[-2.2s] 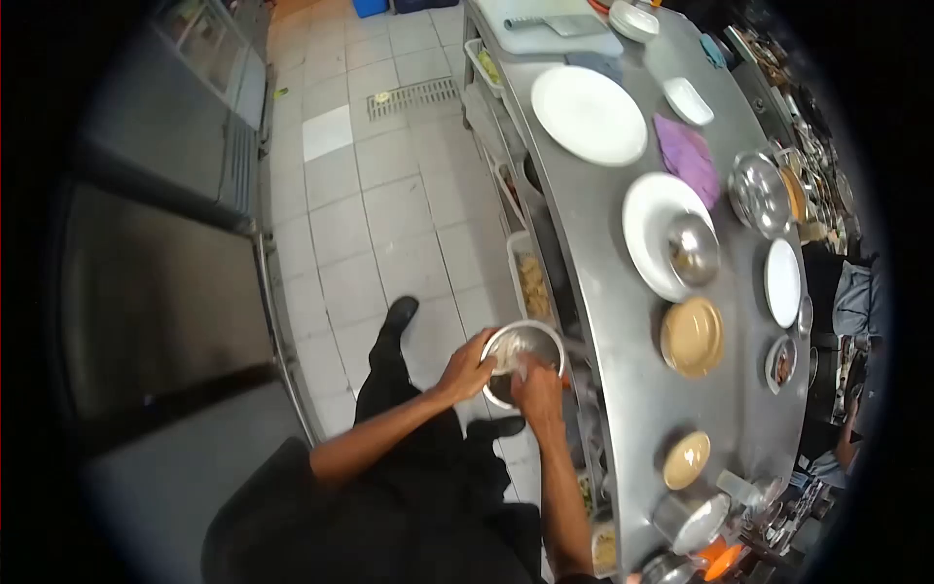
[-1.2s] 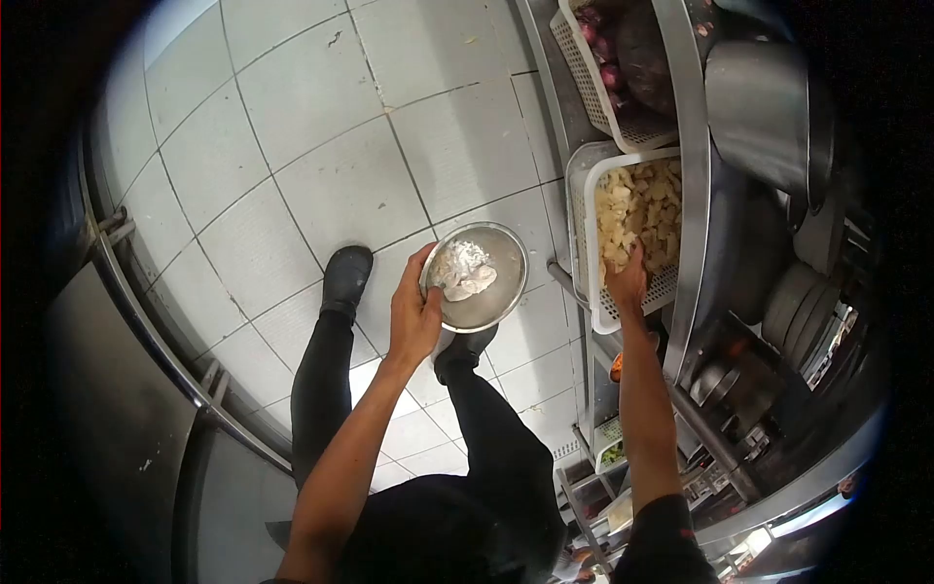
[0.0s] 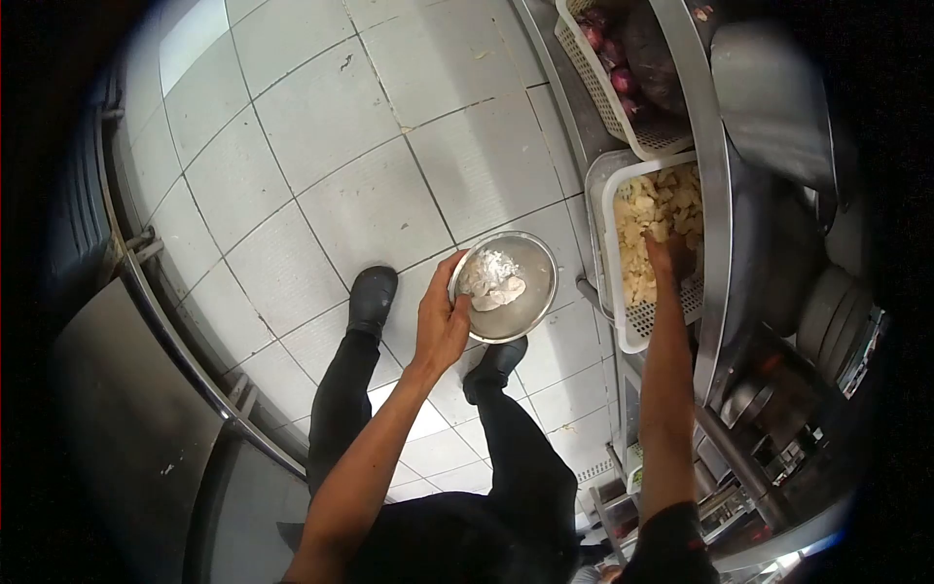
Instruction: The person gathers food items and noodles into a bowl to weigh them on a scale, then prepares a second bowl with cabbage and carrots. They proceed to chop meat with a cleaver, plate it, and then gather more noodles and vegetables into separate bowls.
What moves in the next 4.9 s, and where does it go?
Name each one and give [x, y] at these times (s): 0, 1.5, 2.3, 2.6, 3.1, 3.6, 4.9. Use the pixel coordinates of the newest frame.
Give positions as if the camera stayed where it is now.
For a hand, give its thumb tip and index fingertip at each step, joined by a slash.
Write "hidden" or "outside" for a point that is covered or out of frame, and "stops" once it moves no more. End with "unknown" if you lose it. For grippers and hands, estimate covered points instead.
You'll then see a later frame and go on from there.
small steel bowl with floured meat: [504, 286] [516, 289] [516, 284] [520, 285] [513, 289] [586, 542] [826, 454]
handful of pale yellow food pieces: hidden hidden [660, 275] [655, 270] [668, 256] [586, 524] [825, 450]
left hand: [463, 301]/[466, 255] [479, 303]/[484, 260] [476, 298]/[483, 255] [481, 295]/[488, 253] [472, 306]/[477, 264] [566, 577]/[598, 543] [827, 473]/[829, 463]
right hand: [644, 232]/[670, 233] [627, 251]/[639, 230] [670, 277]/[667, 262] [651, 268]/[655, 259] [656, 263]/[679, 259] [670, 554]/[687, 536] outside

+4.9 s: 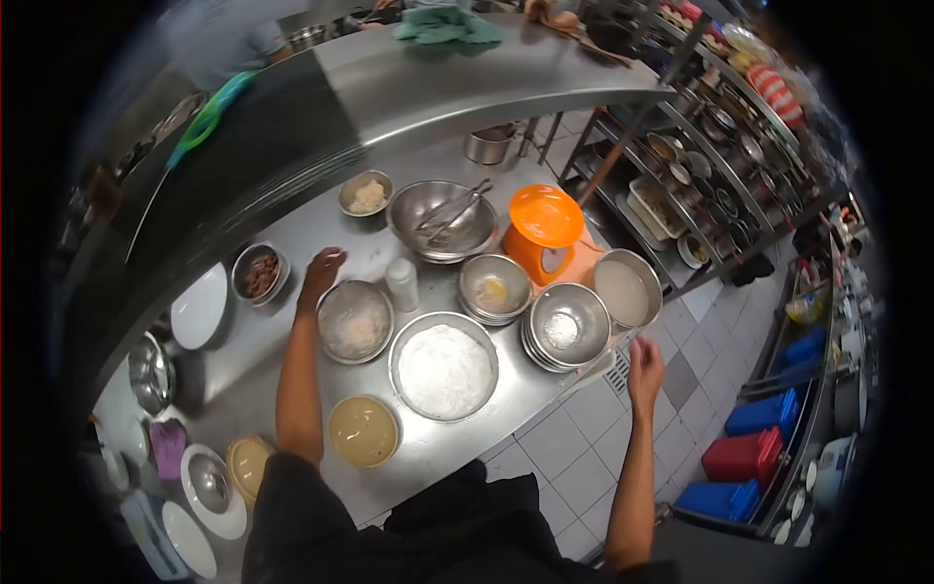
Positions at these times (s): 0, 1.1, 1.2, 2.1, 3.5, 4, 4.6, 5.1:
steel mixing bowl: [569, 324] [569, 324] [569, 324] [594, 459] [586, 417] [579, 418] [586, 406] [600, 429]
portion of yellow noodles: hidden hidden hidden hidden [589, 417] [581, 416] [602, 403] [601, 428]
white plastic noodle basket: hidden [612, 391] [612, 391] [581, 378] stops
left hand: [343, 255]/[340, 251] [539, 321]/[528, 313] [539, 319]/[529, 309] [587, 483]/[581, 486] [585, 432]/[564, 417] [580, 432]/[564, 420] [589, 416]/[569, 404] [587, 444]/[570, 421]
right hand: [635, 344]/[639, 337] [612, 284]/[611, 282] [634, 275]/[629, 265] [544, 372]/[546, 355] [603, 413]/[595, 398] [542, 377]/[542, 368] [632, 394]/[626, 401] [600, 386]/[602, 392]

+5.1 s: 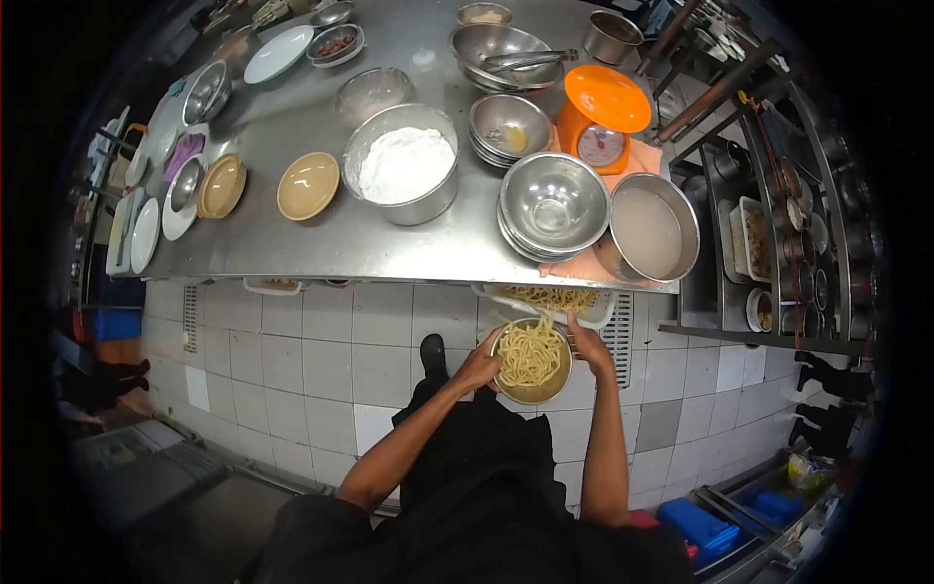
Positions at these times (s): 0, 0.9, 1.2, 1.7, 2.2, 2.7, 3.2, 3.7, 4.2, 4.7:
steel mixing bowl: [530, 361] [529, 357] [504, 365] [478, 373] [488, 351] [520, 338] [587, 231] [606, 88] [609, 87] [594, 90]
portion of yellow noodles: [528, 355] [525, 354] [503, 362] [479, 370] [488, 351] [519, 336] [588, 234] [604, 92] [605, 92] [591, 94]
white plastic noodle basket: [549, 302] [549, 302] [549, 302] [549, 302] [545, 301] [558, 304] [558, 304] [558, 304] [558, 306] [500, 261]
left hand: [500, 357]/[504, 322] [500, 357]/[503, 323] [472, 366]/[474, 327] [447, 376]/[448, 349] [458, 353]/[457, 335] [491, 330]/[501, 307] [530, 220]/[535, 177] [584, 81]/[572, 72] [592, 67]/[554, 65] [556, 85]/[547, 75]
right hand: [565, 319]/[566, 332] [551, 334]/[557, 323] [512, 338]/[510, 332] [554, 270]/[562, 264] [577, 294]/[574, 297] [578, 336]/[564, 355] [621, 308]/[636, 300] [567, 319]/[574, 318] [547, 283]/[553, 271] [597, 229]/[601, 235]

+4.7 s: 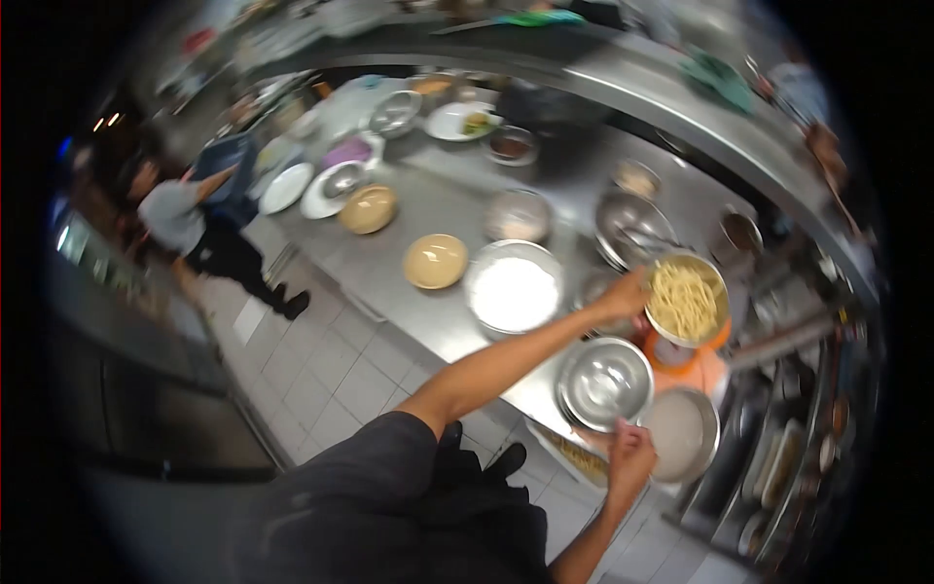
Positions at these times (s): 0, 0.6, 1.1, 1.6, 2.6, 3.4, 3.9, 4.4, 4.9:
steel mixing bowl: [686, 299] [385, 274] [395, 241] stops
portion of yellow noodles: [683, 301] [379, 275] [374, 244] stops
steel mixing bowl: [607, 383] [619, 377] [378, 395] [401, 403] [423, 391] [427, 388] [426, 387] [422, 384] [419, 378]
large steel basin of cabbage: hidden hidden hidden [483, 338] [434, 356] [420, 353] stops
handful of cabbage leaves: hidden hidden hidden hidden [459, 363] [483, 361] [484, 369] [472, 369] [409, 375]
left hand: [651, 290]/[651, 274] [346, 279]/[345, 273] [352, 388]/[360, 381] [388, 412]/[386, 405] [412, 396]/[409, 384] [415, 393]/[413, 381] [412, 393]/[410, 383] [408, 389]/[405, 381] [400, 381]/[405, 381]
right hand: [621, 424]/[624, 428] [660, 366]/[671, 360] [394, 389]/[400, 381] [471, 403]/[489, 389] [453, 369]/[462, 356] [475, 361]/[493, 359] [478, 366]/[487, 366] [467, 358]/[478, 360] [404, 386]/[406, 373]

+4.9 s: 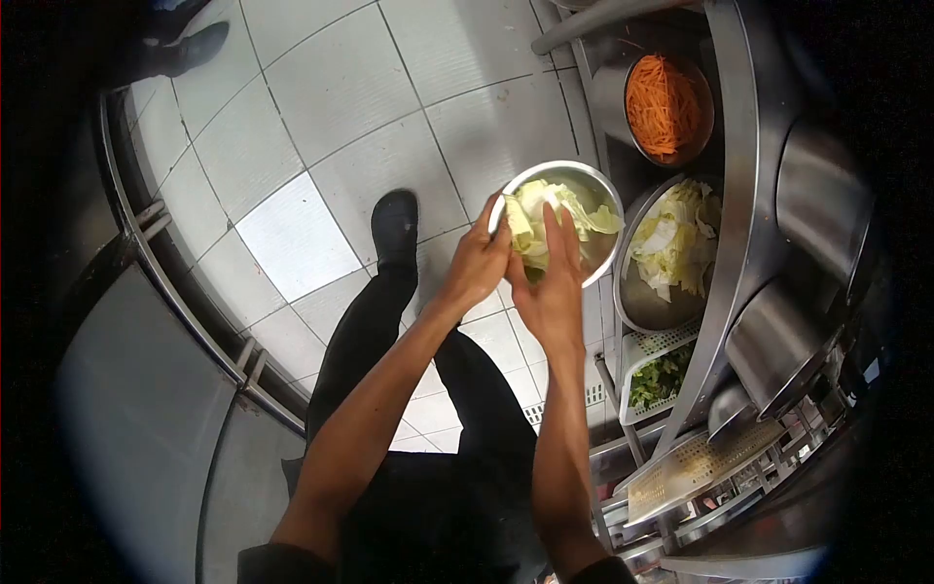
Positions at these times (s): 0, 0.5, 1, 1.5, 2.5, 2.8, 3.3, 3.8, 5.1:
steel mixing bowl: [558, 225] [534, 193] [548, 179] [563, 208] [633, 342] [648, 345] [644, 331] [735, 287] [691, 245]
handful of cabbage leaves: [555, 219] [532, 192] [547, 176] [561, 209] [633, 336] [646, 342] [643, 325] [729, 283] [677, 242]
handful of shredded carrots: hidden [657, 88] [688, 150] [559, 199] [641, 316] [655, 320] [650, 304] [738, 254] [702, 201]
left hand: [512, 214]/[509, 194] [464, 168]/[475, 162] [491, 155]/[490, 141] [512, 183]/[512, 170] [621, 360]/[610, 303] [652, 388]/[629, 316] [628, 374]/[616, 294] [764, 318]/[725, 210] [749, 225]/[639, 161]
right hand: [522, 251]/[553, 213] [640, 84]/[666, 77] [684, 153]/[677, 158] [660, 243]/[669, 239] [779, 309]/[794, 300] [771, 300]/[786, 292] [800, 299]/[805, 290] [832, 341]/[817, 311] [902, 333]/[898, 276]

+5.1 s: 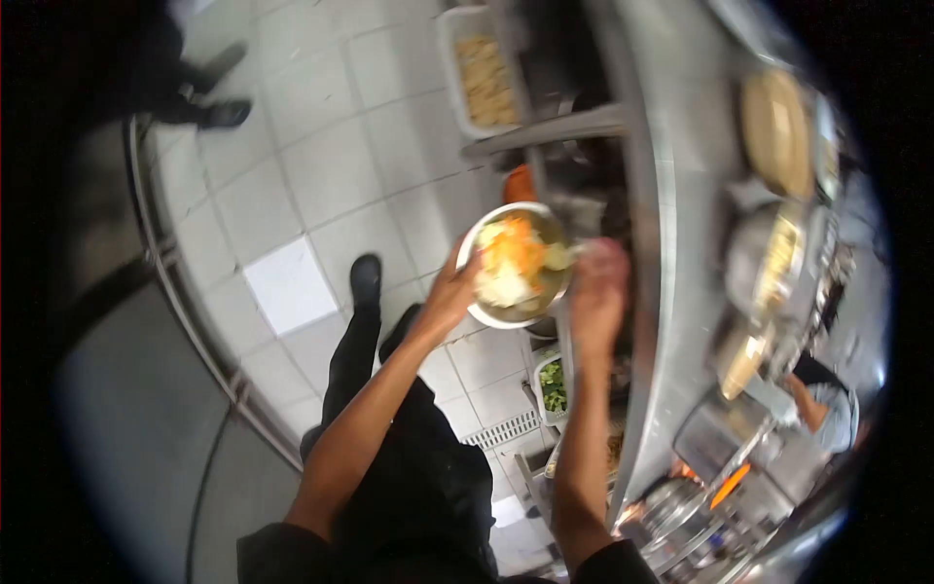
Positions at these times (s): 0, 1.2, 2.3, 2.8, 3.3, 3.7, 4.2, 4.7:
steel mixing bowl: [515, 264] [791, 286] [792, 289] [792, 289] [792, 289] [792, 289] [792, 289] hidden
handful of cabbage leaves: [511, 264] [782, 271] [785, 284] [785, 284] [785, 284] [785, 284] [785, 284] hidden
handful of shredded carrots: [518, 247] [794, 276] [793, 288] [793, 288] [793, 288] [793, 288] [793, 288] hidden
small steel bowl of dark meat: hidden [844, 258] [844, 258] [844, 258] [810, 230] [837, 254] [875, 296] [912, 352]
left hand: [481, 247]/[475, 239] [784, 94]/[712, 70] unknown
right hand: [590, 265]/[601, 249] [875, 296]/[866, 295] [881, 285]/[869, 265] outside outside outside outside outside

